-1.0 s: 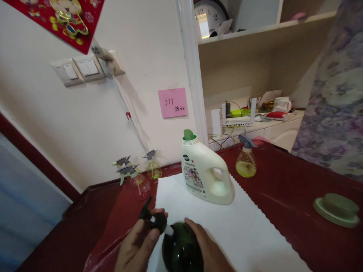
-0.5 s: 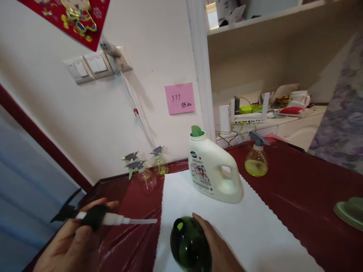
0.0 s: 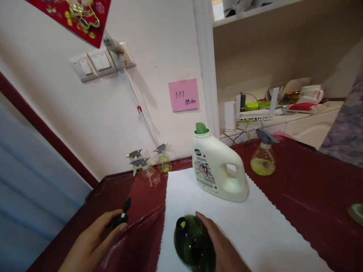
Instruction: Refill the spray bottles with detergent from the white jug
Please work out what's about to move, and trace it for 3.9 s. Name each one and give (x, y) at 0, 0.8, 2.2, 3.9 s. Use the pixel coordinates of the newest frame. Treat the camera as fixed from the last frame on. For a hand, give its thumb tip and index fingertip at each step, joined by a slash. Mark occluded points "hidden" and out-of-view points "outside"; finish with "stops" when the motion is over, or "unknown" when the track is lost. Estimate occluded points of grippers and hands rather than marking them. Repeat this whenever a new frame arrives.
dark green round bottle: (193, 243) (193, 242) (195, 237) (197, 233)
black pump head with white tube: (120, 218) (133, 220) hidden (131, 223)
white detergent jug: (217, 168) (217, 168) (217, 168) (241, 191)
left hand: (130, 224)/(130, 215) (133, 223)/(133, 217) (147, 200)/(147, 190) (205, 266)/(188, 211)
right hand: (197, 270)/(195, 214) outside/(193, 213) outside/(197, 208) (244, 180)/(252, 157)

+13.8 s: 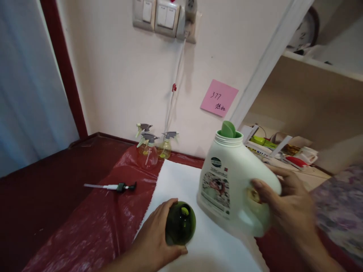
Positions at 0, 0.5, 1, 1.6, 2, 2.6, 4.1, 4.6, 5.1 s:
black pump head with white tube: (120, 187) (120, 187) (120, 187) (122, 187) (163, 163) (189, 203) (191, 202) (189, 203) (185, 201)
white detergent jug: (235, 185) (207, 171) (210, 170) stops
left hand: (181, 249)/(176, 201) (174, 241)/(173, 198) (177, 246)/(174, 191) (119, 188)/(126, 184) (164, 165)/(156, 154) (188, 209)/(184, 196) (196, 216)/(183, 193) (195, 219)/(185, 192) (185, 209)/(183, 193)
right hand: (250, 178)/(261, 169) (221, 166)/(226, 162) (174, 242)/(185, 194) (171, 249)/(182, 198) (170, 249)/(182, 198) (168, 250)/(182, 196) stops

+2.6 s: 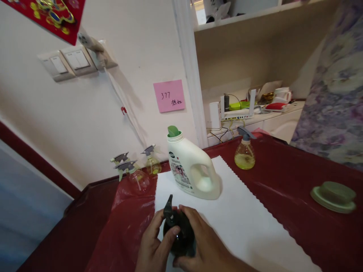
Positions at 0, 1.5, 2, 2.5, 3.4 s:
left hand: (175, 222)/(173, 208) (182, 225)/(171, 205) (180, 229)/(172, 204) (172, 223)/(172, 205) (177, 220)/(172, 206)

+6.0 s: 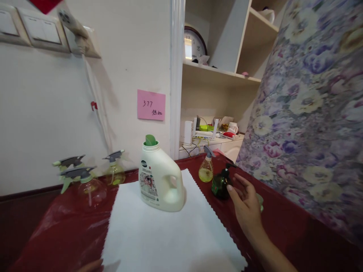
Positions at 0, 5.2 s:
clear pink bottle: (91, 194) outside
right hand: (227, 185)/(234, 176) outside/(131, 259)

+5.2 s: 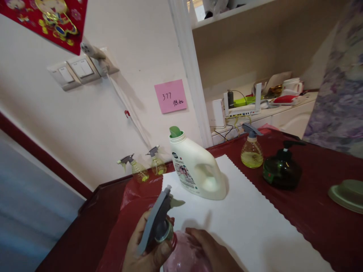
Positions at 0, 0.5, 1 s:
clear pink bottle: (186, 255) (187, 254) (198, 237)
right hand: outside/(181, 233) outside/(185, 229) (199, 266)/(199, 211)

